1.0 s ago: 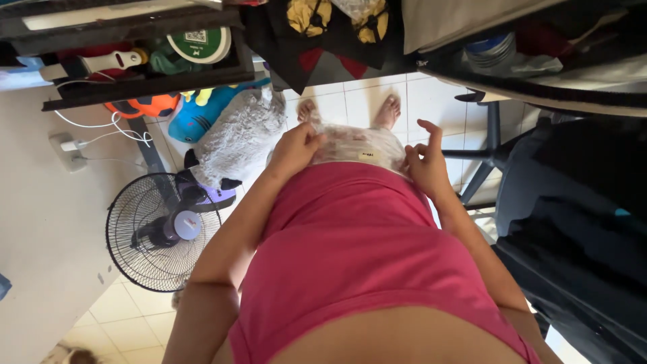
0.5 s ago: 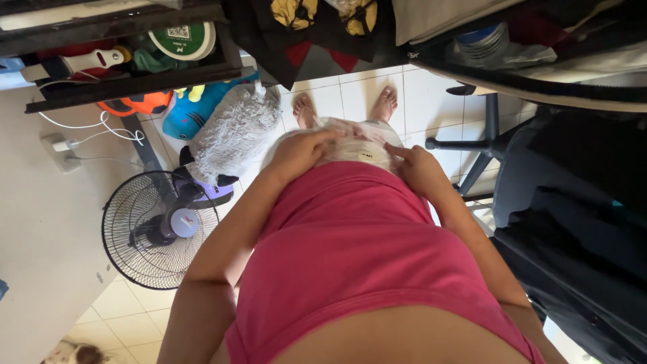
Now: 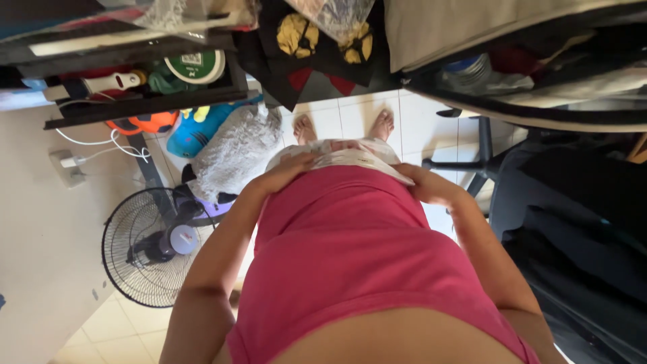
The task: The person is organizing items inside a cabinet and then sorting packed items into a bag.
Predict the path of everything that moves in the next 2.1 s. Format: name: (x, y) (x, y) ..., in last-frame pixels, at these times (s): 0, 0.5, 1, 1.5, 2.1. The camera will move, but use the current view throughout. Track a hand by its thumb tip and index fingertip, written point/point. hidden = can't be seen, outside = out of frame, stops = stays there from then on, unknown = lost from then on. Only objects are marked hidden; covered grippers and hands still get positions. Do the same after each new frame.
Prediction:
clear plastic packet with red item: (352, 158) (346, 102) (270, 87) (269, 91) (276, 137)
clear plastic packet with blue patterned item: (336, 14) (336, 14) outside outside (291, 52)
left hand: (311, 162)/(319, 155) (301, 107)/(304, 96) (232, 86)/(237, 73) (219, 100)/(246, 90) (206, 105)/(239, 96)
right hand: (401, 188)/(386, 171) (406, 97)/(401, 84) outside outside (352, 94)/(345, 81)

